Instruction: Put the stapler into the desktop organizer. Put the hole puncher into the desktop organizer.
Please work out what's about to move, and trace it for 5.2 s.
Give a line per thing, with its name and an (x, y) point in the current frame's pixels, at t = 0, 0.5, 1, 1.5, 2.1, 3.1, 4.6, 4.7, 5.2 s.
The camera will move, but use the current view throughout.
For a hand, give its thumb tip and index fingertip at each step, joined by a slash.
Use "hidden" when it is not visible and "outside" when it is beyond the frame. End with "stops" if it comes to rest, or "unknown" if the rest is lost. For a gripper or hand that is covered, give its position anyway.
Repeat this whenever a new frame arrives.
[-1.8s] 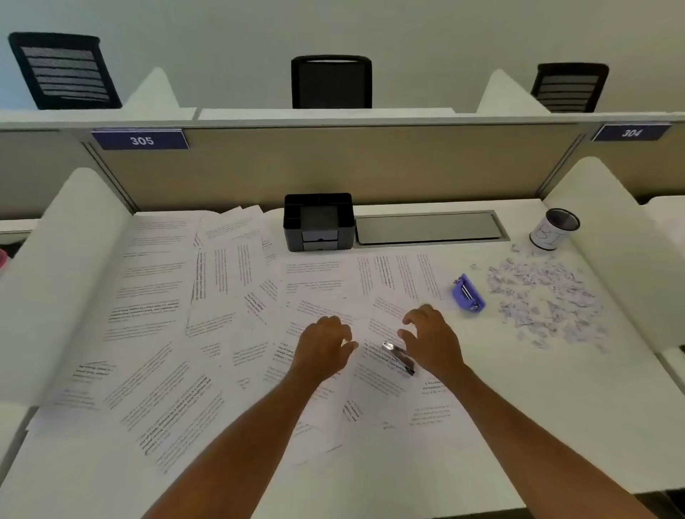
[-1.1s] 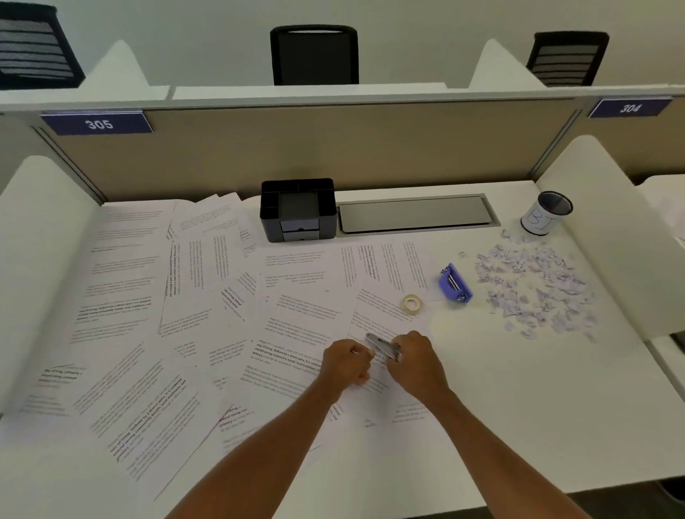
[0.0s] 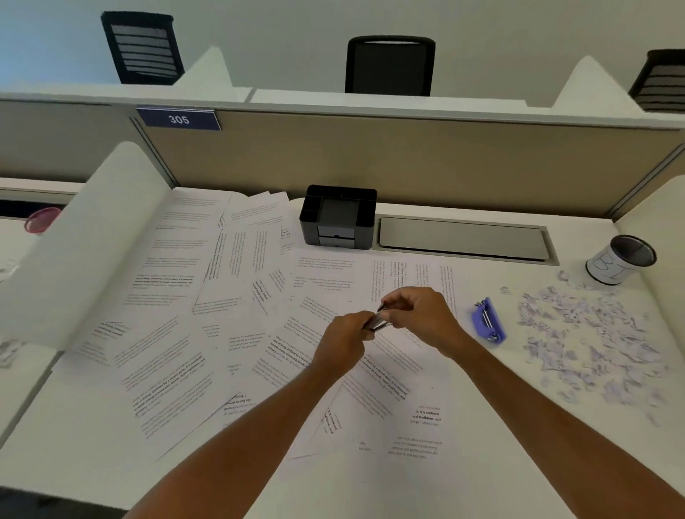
small metal stapler: (377, 320) (337, 269) (306, 205) (305, 201) (304, 213) (307, 218) stops
blue hole puncher: (488, 321) (488, 321) (488, 321) (488, 321) (488, 321) (488, 321) (489, 315) (489, 316) (466, 308)
left hand: (364, 333)/(372, 328) (335, 280)/(335, 267) (297, 239)/(292, 221) (301, 242)/(298, 228) (295, 253)/(294, 240) (325, 282)/(332, 283) (461, 318)/(462, 318) (461, 315)/(461, 315) (450, 296)/(447, 295)
right hand: (383, 316)/(384, 303) (342, 261)/(341, 250) (312, 198)/(311, 189) (307, 206)/(306, 200) (308, 214)/(306, 210) (372, 259)/(370, 263) (491, 318)/(497, 327) (492, 318)/(498, 326) (466, 297)/(465, 297)

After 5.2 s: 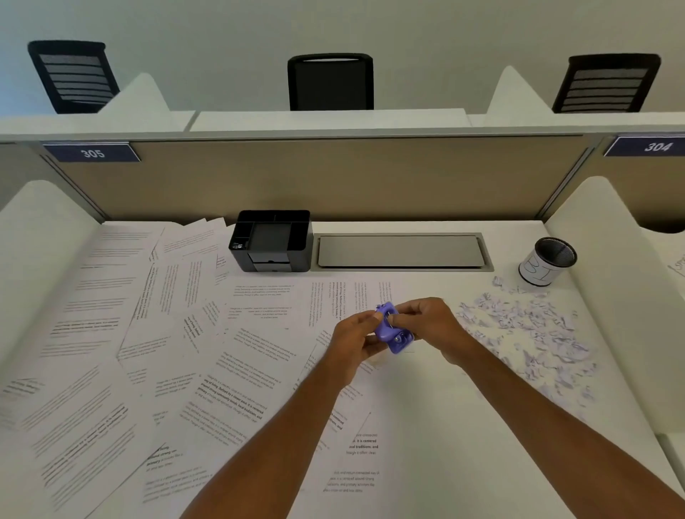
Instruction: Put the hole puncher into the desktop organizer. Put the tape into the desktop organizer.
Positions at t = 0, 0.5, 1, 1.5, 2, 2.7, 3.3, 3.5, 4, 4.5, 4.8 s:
blue hole puncher: (392, 329) (334, 310) (307, 285) (294, 253) (293, 224) (295, 232) stops
left hand: (377, 317)/(378, 315) (323, 301)/(328, 311) (301, 281)/(317, 298) (281, 251)/(304, 271) (284, 254)/(280, 247) (293, 277)/(281, 248) (291, 279)/(280, 248) (288, 278)/(277, 250) (324, 336)/(329, 329) (355, 358)/(353, 348) (352, 360)/(353, 350)
right hand: (390, 318)/(392, 316) (336, 313)/(340, 293) (303, 291)/(303, 273) (289, 262)/(287, 247) (295, 233)/(291, 216) (300, 241)/(295, 229) (296, 246)/(295, 228) (297, 242)/(295, 222) (334, 285)/(340, 274) (368, 373)/(369, 337) (373, 372)/(368, 348)

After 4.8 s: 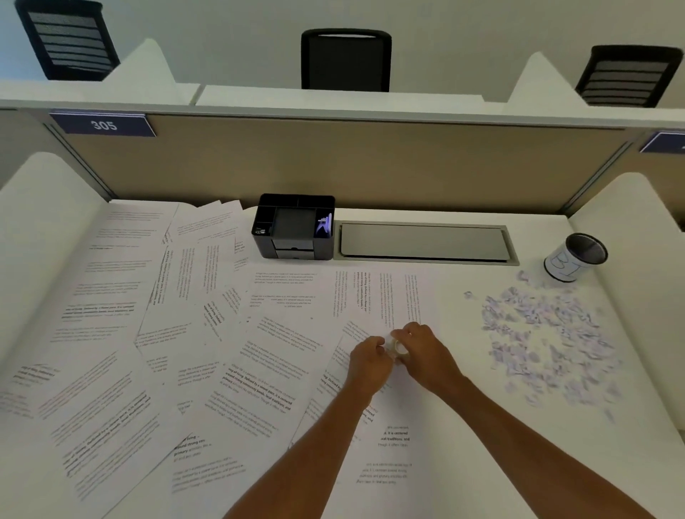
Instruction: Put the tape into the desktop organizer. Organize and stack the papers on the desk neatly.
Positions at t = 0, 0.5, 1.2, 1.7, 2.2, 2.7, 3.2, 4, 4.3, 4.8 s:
small roll of tape: (395, 347) (372, 313) (291, 223) (285, 216) stops
bunch of printed papers: (262, 377) (262, 377) (262, 377) (262, 377) (262, 377) (262, 377) (262, 377) (254, 384) (270, 387) (317, 403)
printed paper sheet: (340, 385) (340, 385) (340, 385) (340, 385) (340, 385) (340, 385) (340, 385) (351, 390) (353, 393) (391, 372)
left hand: (384, 352)/(382, 341) (345, 331)/(347, 318) (276, 285)/(277, 274) (269, 282)/(269, 272) (260, 286)/(260, 276) (263, 316)/(260, 306) (265, 379)/(214, 357) (271, 393)/(214, 366) (278, 393)/(235, 377) (300, 405)/(272, 377)
right hand: (401, 364)/(396, 340) (362, 322)/(365, 298) (288, 236)/(289, 217) (283, 227)/(284, 212) (279, 226)/(282, 201) (286, 269)/(299, 248) (319, 361)/(338, 336) (352, 409)/(396, 377) (352, 409)/(391, 375) (357, 412)/(408, 384)

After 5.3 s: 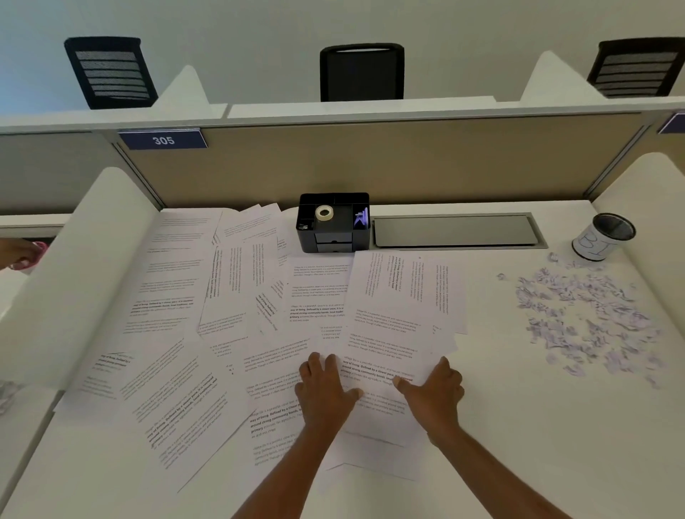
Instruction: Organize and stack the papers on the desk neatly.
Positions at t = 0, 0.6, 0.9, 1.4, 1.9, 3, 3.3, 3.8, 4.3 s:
bunch of printed papers: (381, 364) (381, 361) (384, 365) (394, 354) (407, 339) (418, 357) (436, 341) (491, 292) (438, 295)
printed paper sheet: (276, 405) (276, 405) (276, 405) (308, 409) (313, 405) (319, 407) (328, 392) (315, 366) (325, 335)
left hand: (365, 388)/(334, 357) (366, 390)/(335, 357) (359, 384)/(333, 354) (315, 370)/(290, 356) (285, 385)/(257, 387) (285, 426)/(263, 413) (280, 408)/(271, 390) (276, 373)/(268, 354) (292, 333)/(292, 316)
right hand: (394, 380)/(445, 362) (393, 367)/(411, 363) (398, 382)/(404, 364) (419, 372)/(424, 352) (434, 359)/(431, 341) (440, 363)/(445, 343) (459, 348)/(460, 327) (521, 306)/(512, 280) (472, 302)/(455, 276)

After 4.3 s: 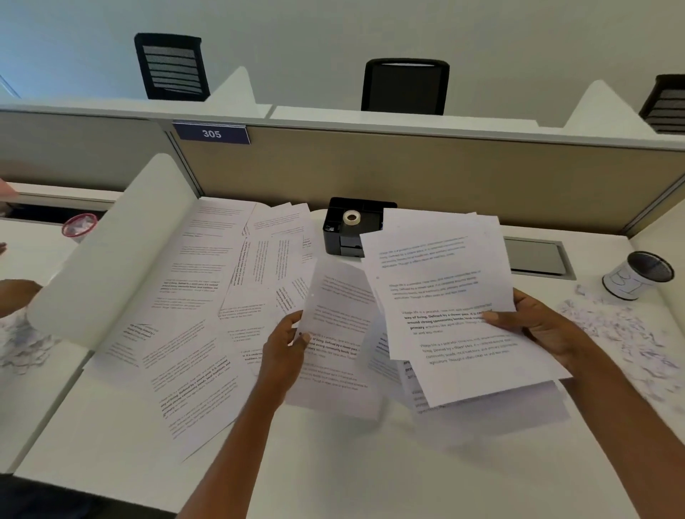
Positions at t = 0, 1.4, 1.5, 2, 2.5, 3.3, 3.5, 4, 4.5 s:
bunch of printed papers: (455, 310) (385, 354) (382, 354) (372, 352) (374, 359) (373, 344) (372, 310) (378, 316) (376, 319)
left hand: (308, 328)/(309, 311) (339, 350)/(341, 337) (345, 356)/(343, 344) (344, 364)/(344, 346) (347, 364)/(343, 343) (341, 355)/(341, 338) (342, 337)/(343, 319) (348, 310)/(338, 290) (348, 319)/(340, 298)
right hand: (488, 321)/(474, 294) (405, 376)/(409, 347) (400, 381)/(402, 355) (418, 343)/(403, 361) (408, 351)/(413, 340) (408, 375)/(402, 342) (410, 357)/(403, 325) (402, 321)/(408, 295) (398, 329)/(403, 301)

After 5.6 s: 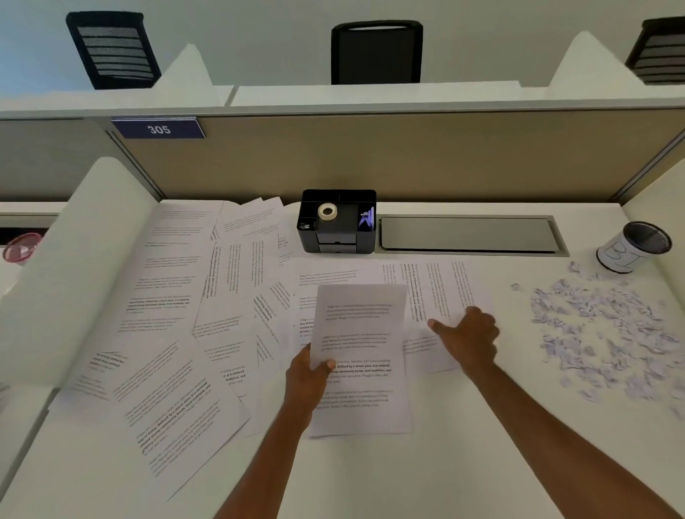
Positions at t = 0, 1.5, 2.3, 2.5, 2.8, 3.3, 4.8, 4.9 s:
bunch of printed papers: (361, 358) (354, 364) (356, 364) (363, 361) (370, 361) (365, 358) (385, 351) (386, 353)
printed paper sheet: (433, 291) (416, 326) (410, 332) (415, 327) (412, 314) hidden hidden hidden
left hand: (331, 358)/(327, 343) (321, 357)/(306, 350) (325, 352)/(312, 345) (336, 350)/(327, 343) (343, 354)/(337, 343) (343, 357)/(336, 346) (297, 352)/(297, 342) (301, 341)/(290, 325)
right hand: (429, 323)/(469, 316) (408, 360)/(455, 332) (398, 360)/(434, 322) (413, 368)/(433, 325) (417, 371)/(421, 327) (393, 362)/(402, 358) (410, 375)/(416, 361) (412, 377)/(418, 363)

